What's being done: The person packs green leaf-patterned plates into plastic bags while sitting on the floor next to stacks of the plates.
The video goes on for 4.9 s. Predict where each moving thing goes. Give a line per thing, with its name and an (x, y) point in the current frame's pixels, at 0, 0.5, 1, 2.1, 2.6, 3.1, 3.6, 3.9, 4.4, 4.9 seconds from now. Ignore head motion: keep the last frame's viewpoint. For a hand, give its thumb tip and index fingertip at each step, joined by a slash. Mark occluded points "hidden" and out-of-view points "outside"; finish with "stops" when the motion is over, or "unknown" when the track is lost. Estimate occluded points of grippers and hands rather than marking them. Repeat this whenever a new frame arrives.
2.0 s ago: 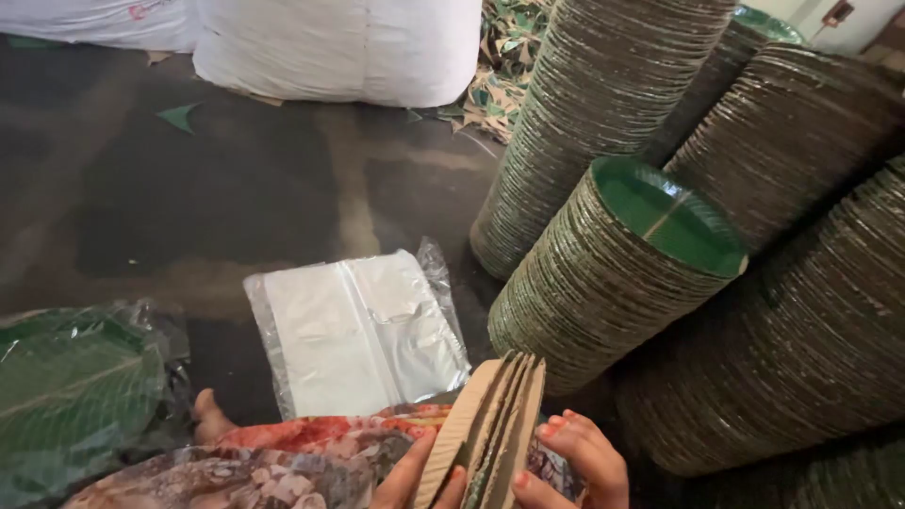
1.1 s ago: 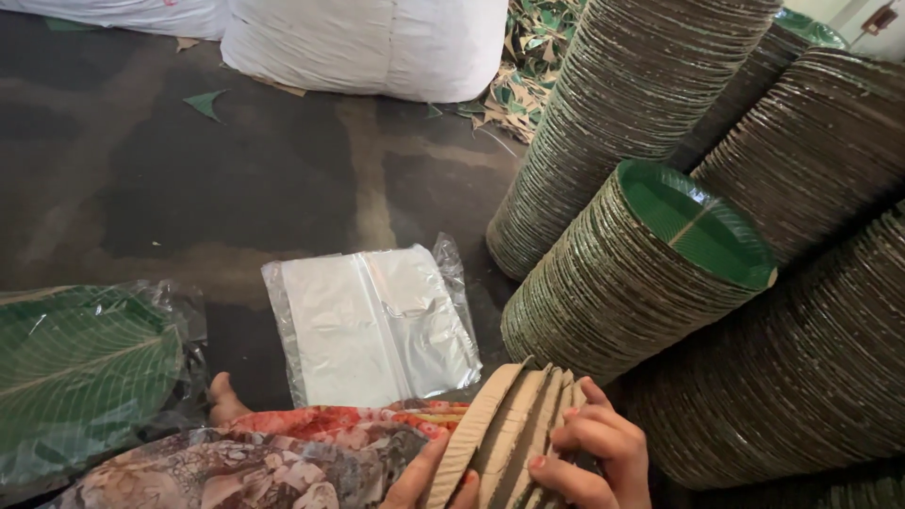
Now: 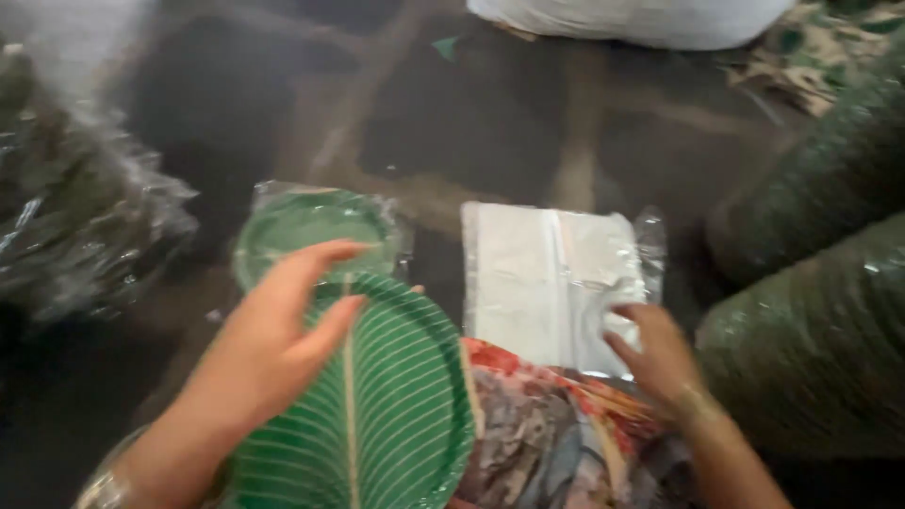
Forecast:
clear plastic bag: hidden (529, 309) (528, 315) (569, 329) (568, 338) (576, 344) (574, 346) (572, 344) (565, 340) (568, 334)
left hand: (358, 308)/(352, 251) (480, 254)/(488, 241) (494, 271)/(504, 252) (578, 304)/(565, 315) (567, 311)/(566, 312) (582, 315)/(570, 325) (584, 316)/(574, 323) (590, 316)/(579, 330) (585, 311)/(577, 322) (584, 324)/(573, 322)
right hand: (609, 340)/(617, 316) (495, 355)/(511, 343) (545, 313)/(544, 325) (595, 308)/(591, 316) (580, 321)/(592, 302) (611, 318)/(598, 340) (603, 315)/(595, 324) (621, 308)/(606, 330) (617, 312)/(602, 330) (621, 311)/(637, 295)

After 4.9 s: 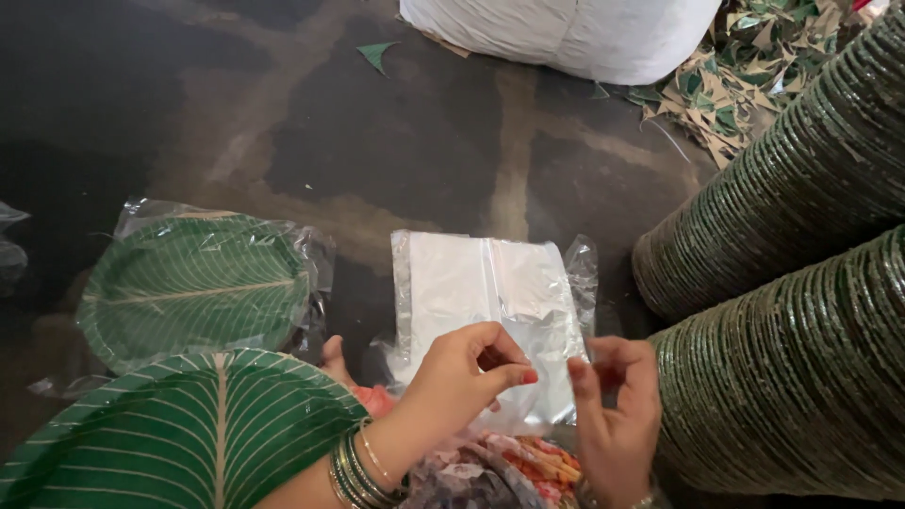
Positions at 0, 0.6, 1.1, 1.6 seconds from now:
clear plastic bag: (516, 389) (503, 390) (478, 333) (385, 292)
left hand: (532, 378)/(521, 375) (514, 353)/(512, 346) (412, 291)/(419, 264) (243, 255)/(264, 261)
right hand: (572, 363)/(586, 344) (534, 370)/(547, 361) (572, 357)/(566, 300) (504, 330)/(476, 304)

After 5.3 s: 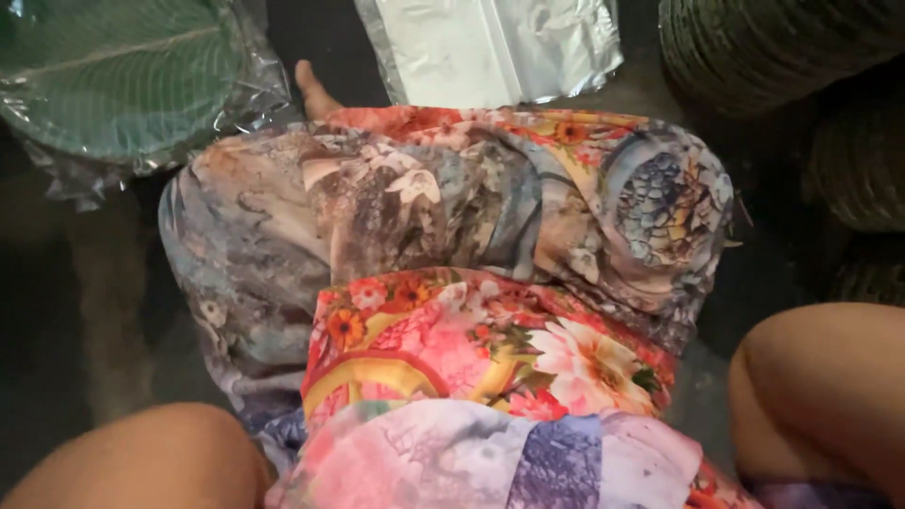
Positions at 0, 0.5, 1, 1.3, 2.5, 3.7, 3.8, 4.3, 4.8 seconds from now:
bunch of green leaf-patterned plates: hidden hidden outside outside (575, 141) (530, 186) (529, 188) (574, 188) (609, 165)

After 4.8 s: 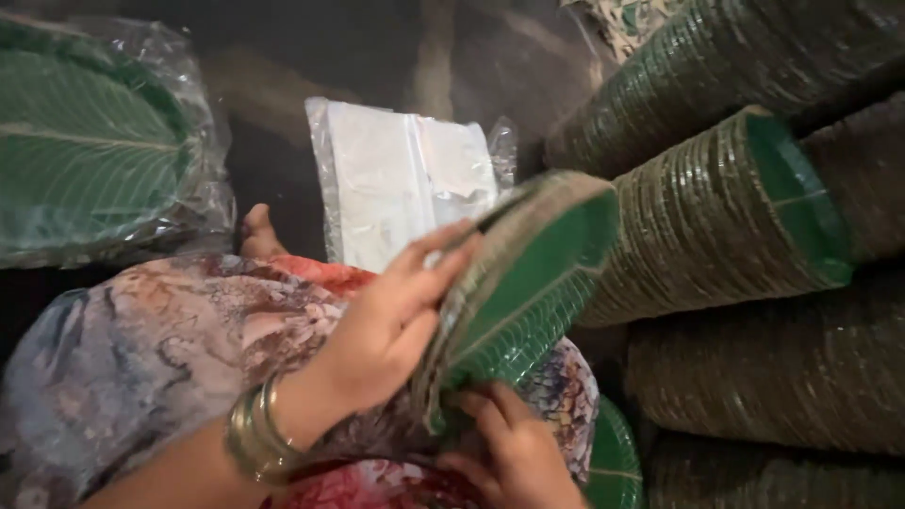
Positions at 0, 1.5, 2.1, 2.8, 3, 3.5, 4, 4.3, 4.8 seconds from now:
bunch of green leaf-patterned plates: (516, 294) (601, 366) (617, 354) (87, 360) stops
left hand: (425, 309)/(471, 235) (555, 477)/(589, 357) (597, 495)/(605, 367) outside (324, 186)/(328, 124) (369, 146)/(381, 131) (371, 147)/(382, 135) (377, 147)/(387, 138) (389, 162)/(396, 149)
right hand: (465, 439)/(469, 389) (660, 392)/(655, 352) (660, 362)/(659, 358) (580, 301)/(589, 285) (495, 221)/(501, 202) (367, 259)/(388, 238) (383, 236)/(394, 236) (378, 244)/(391, 240) (407, 213)/(406, 219)

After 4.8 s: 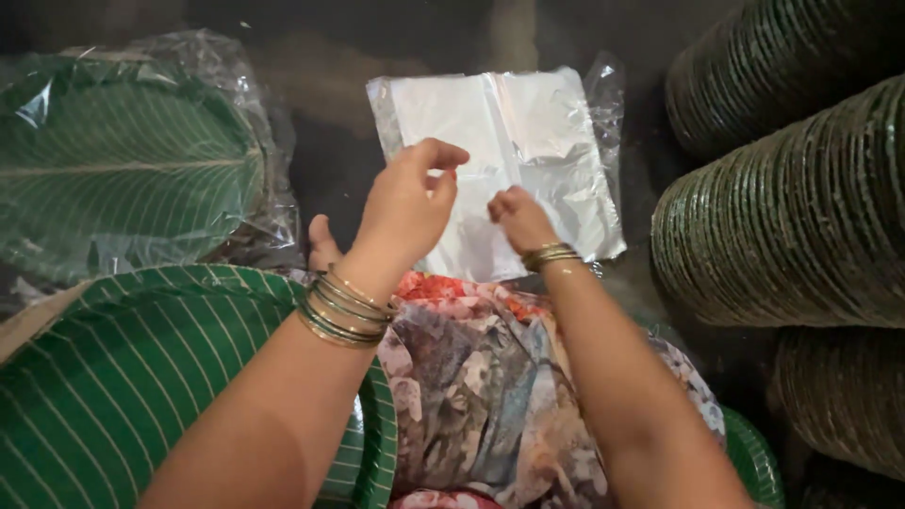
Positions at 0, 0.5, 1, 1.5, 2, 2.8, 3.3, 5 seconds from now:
bunch of green leaf-patterned plates: (177, 421) (177, 421) (177, 421) (177, 421) (177, 421) (177, 421) (177, 421) (251, 434)
clear plastic bag: (495, 205) (513, 238) (532, 261) (529, 262) (535, 271) (532, 275) (537, 267) (174, 218)
left hand: (451, 177)/(460, 158) (510, 216)/(518, 204) (534, 229)/(533, 233) (548, 225)/(533, 247) (553, 233)/(539, 253) (554, 267)/(522, 264) (531, 252)/(564, 222) outside
right hand: (495, 210)/(495, 217) (546, 243)/(540, 210) (576, 217)/(560, 245) (578, 223)/(562, 245) (584, 228)/(565, 252) (560, 255)/(578, 212) (597, 277)/(580, 256) (367, 274)/(349, 260)

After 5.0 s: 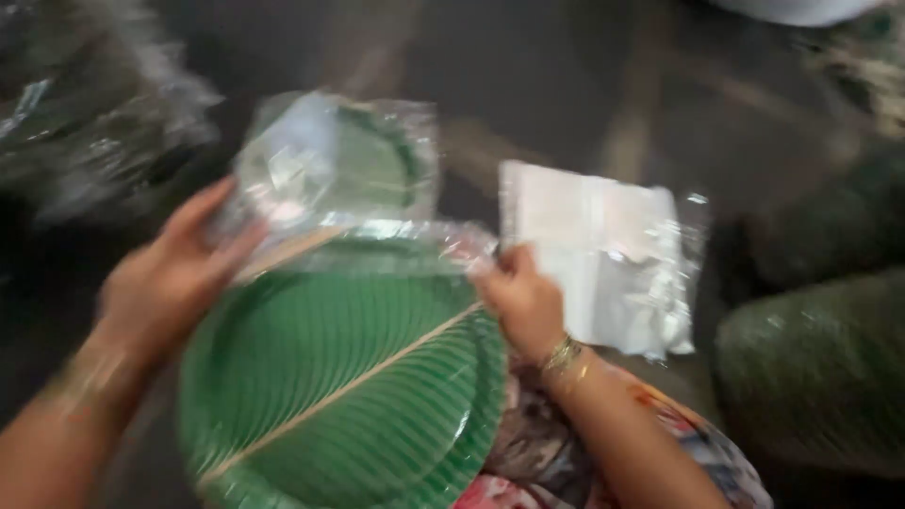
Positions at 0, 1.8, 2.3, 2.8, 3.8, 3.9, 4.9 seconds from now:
bunch of green leaf-patterned plates: (344, 379) (313, 132) (379, 179) stops
clear plastic bag: (353, 205) (316, 143) (388, 187) stops
green leaf-patterned plate: hidden hidden outside (629, 390) (614, 346) (603, 336) (528, 244)
bunch of green leaf-patterned plates: outside outside outside outside outside outside (633, 378)
left hand: (230, 269)/(256, 224) (312, 190)/(300, 180) (538, 313)/(553, 306) (524, 332)/(547, 305) (536, 334)/(578, 300) (540, 327)/(575, 291) (585, 400)/(637, 312)

